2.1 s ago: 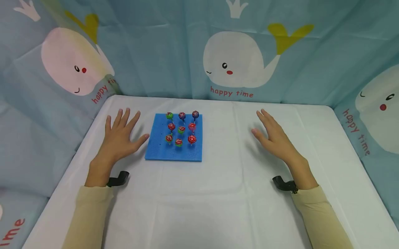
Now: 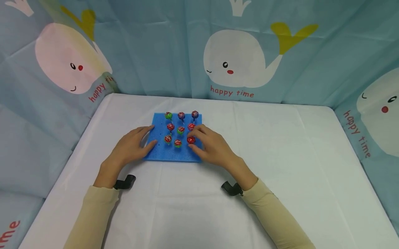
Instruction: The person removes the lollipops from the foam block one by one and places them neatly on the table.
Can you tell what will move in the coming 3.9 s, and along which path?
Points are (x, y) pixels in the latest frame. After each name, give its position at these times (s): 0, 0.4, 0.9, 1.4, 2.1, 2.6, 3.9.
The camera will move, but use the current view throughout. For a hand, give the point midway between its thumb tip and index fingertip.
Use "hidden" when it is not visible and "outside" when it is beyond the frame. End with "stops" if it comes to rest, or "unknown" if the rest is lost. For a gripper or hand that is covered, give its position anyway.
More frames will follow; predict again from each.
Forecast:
red lollipop: (191, 140) (190, 141) (189, 141) (190, 138) (199, 130) (210, 126) (210, 125)
right hand: (184, 143) (185, 143) (183, 145) (184, 142) (193, 132) (206, 127) (209, 122)

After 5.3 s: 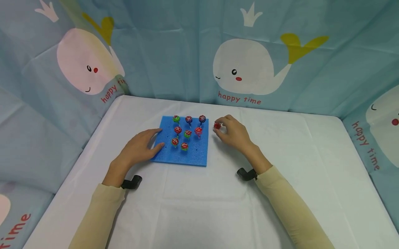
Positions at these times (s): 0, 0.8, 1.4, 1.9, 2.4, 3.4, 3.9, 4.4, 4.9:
pink lollipop: (198, 131) (198, 131) (198, 131) (198, 131) (204, 123) (223, 112) (227, 109) (224, 119) (227, 124)
right hand: (211, 127) (195, 131) (192, 133) (192, 133) (197, 123) (218, 112) (223, 109) (219, 119) (222, 123)

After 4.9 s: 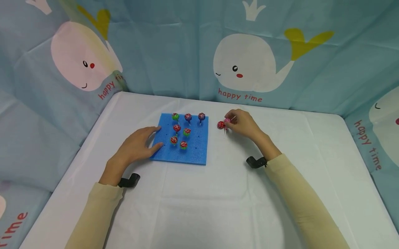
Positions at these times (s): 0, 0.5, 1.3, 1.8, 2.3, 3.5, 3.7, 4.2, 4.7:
right hand: (223, 121) (223, 121) (222, 119) (213, 120) (202, 123) (193, 119) (194, 117) (195, 116) (199, 113)

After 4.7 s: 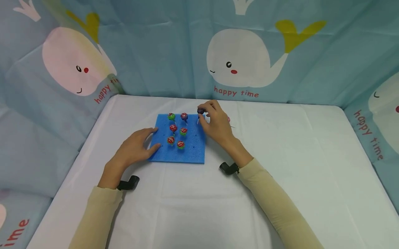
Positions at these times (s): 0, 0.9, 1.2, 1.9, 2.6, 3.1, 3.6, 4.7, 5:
purple lollipop: (201, 111) (219, 113) (230, 112) (232, 117) stops
right hand: (194, 112) (214, 113) (225, 112) (228, 117) (230, 118) (229, 119) (226, 118) (199, 125) (188, 131)

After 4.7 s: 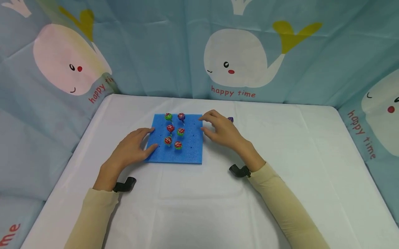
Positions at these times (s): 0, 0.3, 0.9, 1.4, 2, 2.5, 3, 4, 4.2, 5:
green lollipop: (181, 132) (181, 132) (181, 132) (180, 132) (180, 132) (180, 132) (180, 131) (193, 126) (200, 125) (223, 121)
right hand: (197, 125) (185, 131) (174, 135) (173, 135) (174, 136) (174, 136) (174, 134) (189, 127) (196, 126) (220, 123)

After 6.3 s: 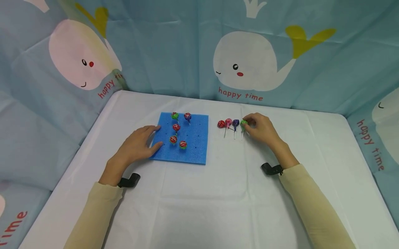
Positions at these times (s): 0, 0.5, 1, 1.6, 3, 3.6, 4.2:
right hand: (241, 122) (241, 122) (234, 122) (217, 128) (176, 146) stops

